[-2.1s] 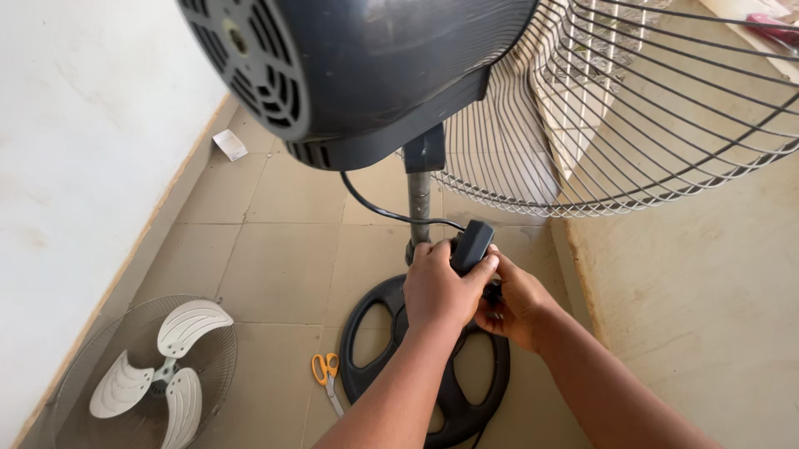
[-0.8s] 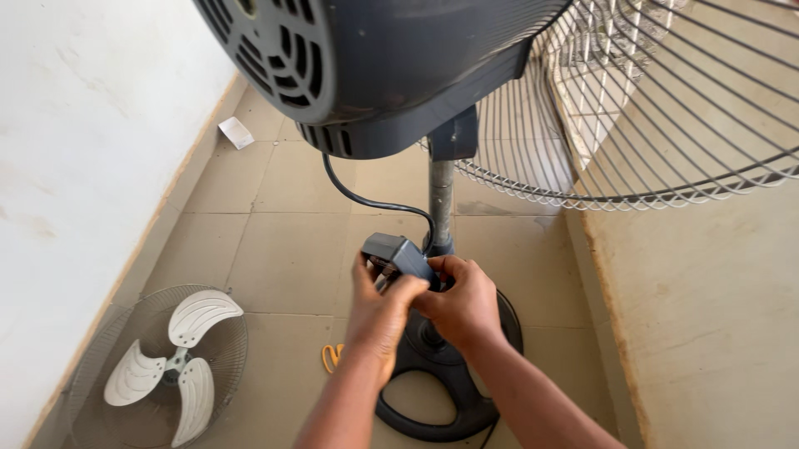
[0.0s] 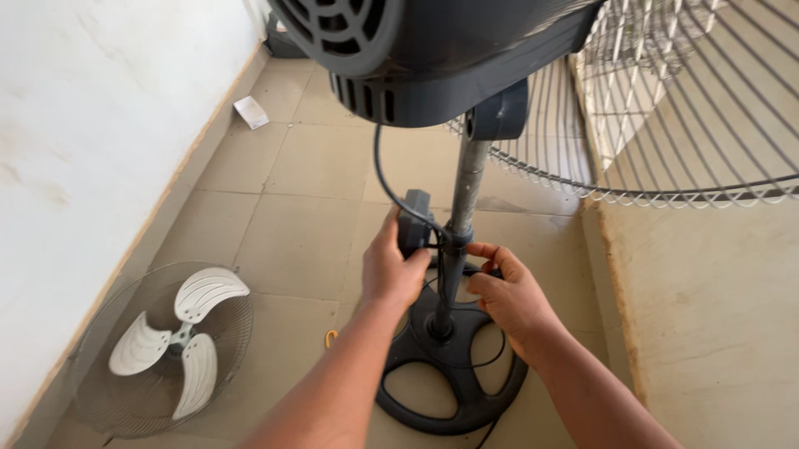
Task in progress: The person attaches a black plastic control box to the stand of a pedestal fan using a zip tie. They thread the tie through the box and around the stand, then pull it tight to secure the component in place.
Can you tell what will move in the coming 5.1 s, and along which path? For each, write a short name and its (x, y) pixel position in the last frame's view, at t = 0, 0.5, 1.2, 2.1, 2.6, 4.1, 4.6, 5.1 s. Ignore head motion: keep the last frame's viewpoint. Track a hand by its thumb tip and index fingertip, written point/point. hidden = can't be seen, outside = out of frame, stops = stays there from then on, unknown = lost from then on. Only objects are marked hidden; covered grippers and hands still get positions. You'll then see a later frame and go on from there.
black plastic control box: (415, 222) (300, 169) (413, 217) (423, 219) (422, 216) (407, 217) (411, 213) (413, 215)
bolt with black knob: (494, 274) (497, 282) (502, 282) (501, 236) (491, 230) (483, 220) (475, 222) (460, 222)
left hand: (425, 248)/(401, 197) (332, 180)/(295, 179) (428, 245)/(402, 216) (430, 250)/(406, 215) (428, 248)/(410, 210) (403, 251)/(390, 213) (412, 242)/(396, 206) (417, 243)/(400, 209)
right hand: (469, 283)/(465, 250) (468, 283)/(466, 260) (479, 294)/(474, 264) (494, 241)/(498, 228) (489, 237)/(495, 222) (474, 234)/(480, 207) (479, 224)/(483, 217) (459, 223)/(460, 218)

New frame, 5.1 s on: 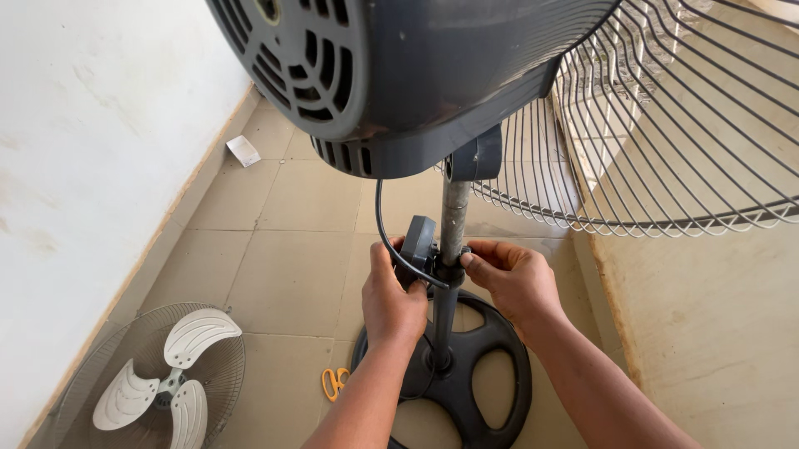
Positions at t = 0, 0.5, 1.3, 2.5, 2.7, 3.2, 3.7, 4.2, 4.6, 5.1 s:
left hand: (421, 277)/(402, 243) (426, 273)/(415, 220) (411, 284)/(397, 240) (414, 272)/(404, 228) (419, 273)/(407, 227) (425, 275)/(411, 229) (425, 270)/(413, 229) (426, 268)/(409, 229) (430, 269)/(409, 226) (415, 282)/(387, 234)
right hand: (463, 255)/(464, 249) (476, 242)/(469, 264) (472, 258)/(471, 245) (470, 250)/(466, 250) (475, 242)/(466, 264) (482, 243)/(470, 272) (483, 272)/(484, 247) (471, 275)/(467, 250) (480, 247)/(467, 289) (466, 263)/(461, 256)

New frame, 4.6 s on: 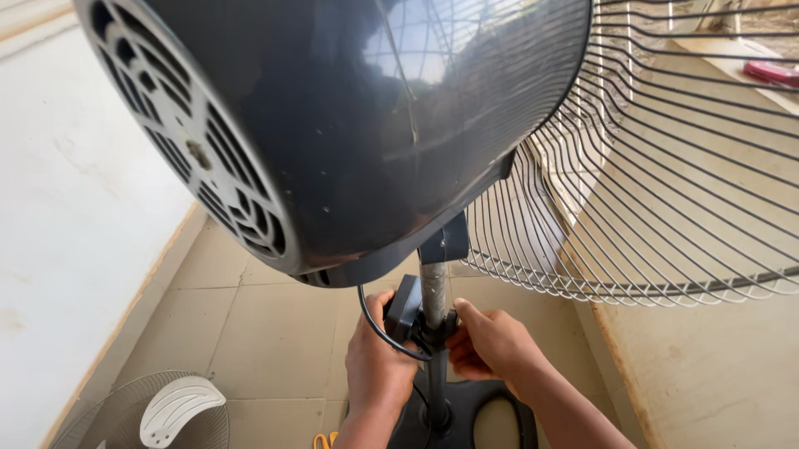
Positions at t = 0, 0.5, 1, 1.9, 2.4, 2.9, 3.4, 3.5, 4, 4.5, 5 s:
black plastic control box: (402, 308) (388, 318) (361, 383) (455, 442) (477, 401) (495, 369) outside outside outside outside outside
bolt with black knob: (451, 322) (440, 318) (489, 355) hidden hidden hidden hidden hidden hidden hidden hidden
left hand: (415, 330)/(391, 289) (401, 344)/(370, 298) (384, 389)/(324, 359) (437, 397)/(392, 415) (354, 412)/(350, 398) (290, 343)/(315, 346) (330, 335)/(353, 344) (362, 336)/(387, 342) (370, 389)/(414, 388) (380, 336)/(396, 352) (405, 310)/(409, 327)
right hand: (463, 302)/(455, 345) (449, 321)/(445, 313) (499, 339)/(486, 337) (490, 397)/outside (526, 369)/outside (505, 366)/(520, 440) outside outside outside outside outside

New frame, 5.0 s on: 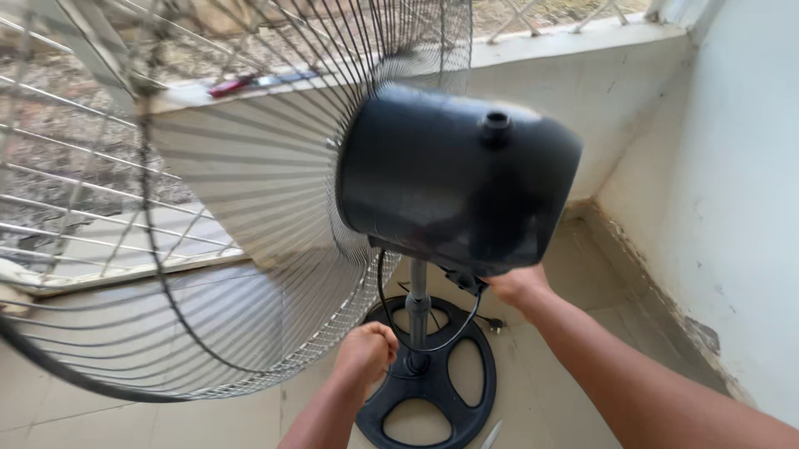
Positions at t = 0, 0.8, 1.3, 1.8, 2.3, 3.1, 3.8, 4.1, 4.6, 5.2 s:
black plastic control box: (467, 279) (416, 270) (414, 268) (420, 276) (419, 278) (415, 284) (452, 298) (489, 344) (495, 402) (454, 427)
bolt with black knob: hidden hidden hidden hidden (428, 324) (438, 329) (460, 378) (472, 403) outside outside
left hand: (379, 348)/(394, 342) (406, 294)/(410, 281) (412, 269)/(424, 272) (412, 283)/(418, 281) (410, 286)/(416, 291) (406, 288)/(415, 293) (426, 277)/(432, 284) (400, 296)/(408, 300) (354, 360)/(362, 351) (168, 332)/(189, 325)
right hand: (478, 267)/(485, 245) (420, 290)/(411, 260) (472, 322)/(475, 302) (420, 321)/(428, 314) (431, 331)/(438, 322) (442, 337)/(442, 335) (447, 304)/(459, 293) (494, 337)/(496, 352) (502, 392)/(502, 410) (462, 421)/(458, 437)

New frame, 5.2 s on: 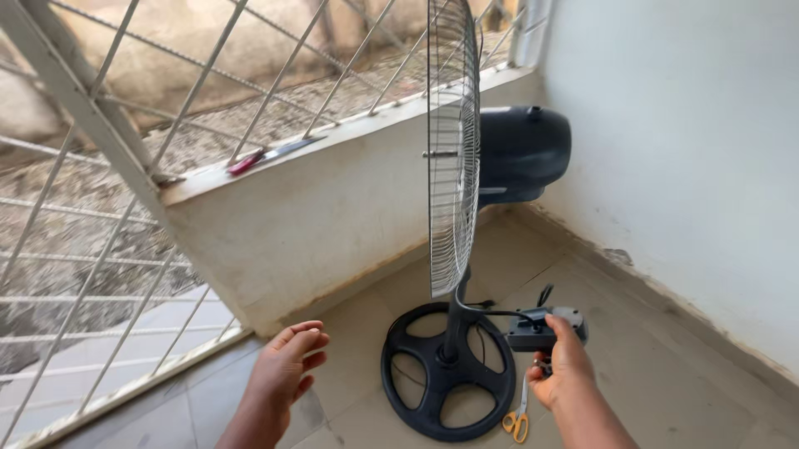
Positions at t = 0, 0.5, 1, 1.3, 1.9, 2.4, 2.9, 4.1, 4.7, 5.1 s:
black plastic control box: (546, 329) (512, 380) (490, 390) (476, 396) (449, 408) (415, 371) (453, 343) (469, 274) stops
bolt with black knob: (543, 364) hidden hidden hidden (426, 412) (427, 378) (428, 350) hidden (442, 288) (438, 278)
left hand: (316, 335)/(322, 329) (423, 302)/(423, 276) (484, 337)/(509, 298) (380, 334)/(420, 310) (332, 283)/(357, 284) (357, 259)/(374, 265) (388, 255)/(398, 263) (444, 272)/(466, 265) (435, 290)/(441, 291) (446, 269)/(444, 276)
right hand: (552, 319)/(550, 337) (509, 368)/(513, 390) (493, 347)/(499, 370) (441, 325)/(446, 340) (470, 392)/(457, 399) (425, 356)/(416, 375) (451, 340)/(452, 348) (445, 273)/(467, 282) (455, 277)/(467, 276) (437, 270)/(471, 280)

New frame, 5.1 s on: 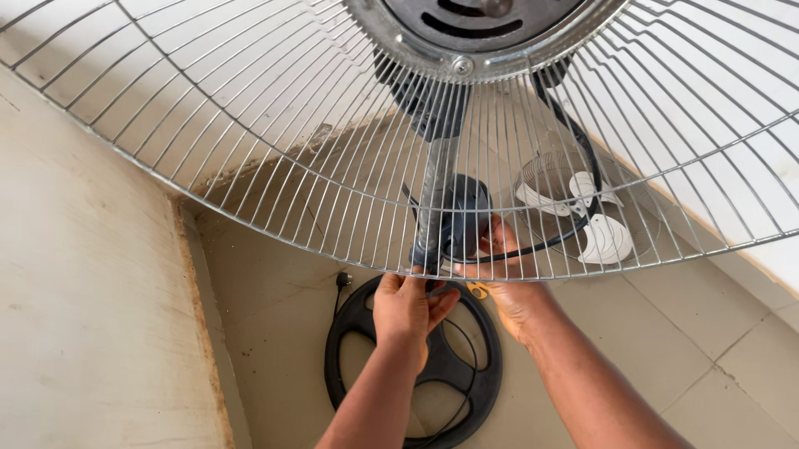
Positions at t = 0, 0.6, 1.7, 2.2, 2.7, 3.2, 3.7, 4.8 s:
black plastic control box: (464, 218) (470, 219) (483, 222) (474, 269) (465, 297) (488, 226) (477, 223) (485, 215)
bolt with black knob: (432, 286) (390, 255) (414, 240) (414, 235) (416, 232) (419, 235) (420, 240) (424, 241)
left hand: (422, 264)/(426, 274) (405, 261)/(386, 251) (420, 235)/(408, 237) (418, 238)/(410, 225) (422, 234)/(411, 225) (422, 234)/(417, 226) (421, 243)/(417, 228) (428, 244)/(424, 226)
right hand: (455, 267)/(470, 219) (421, 252)/(487, 216) (447, 265)/(470, 248) (480, 228)/(510, 225) (475, 276)/(484, 290) (467, 257)/(500, 196) (466, 245)/(471, 210) (489, 253)/(492, 184)

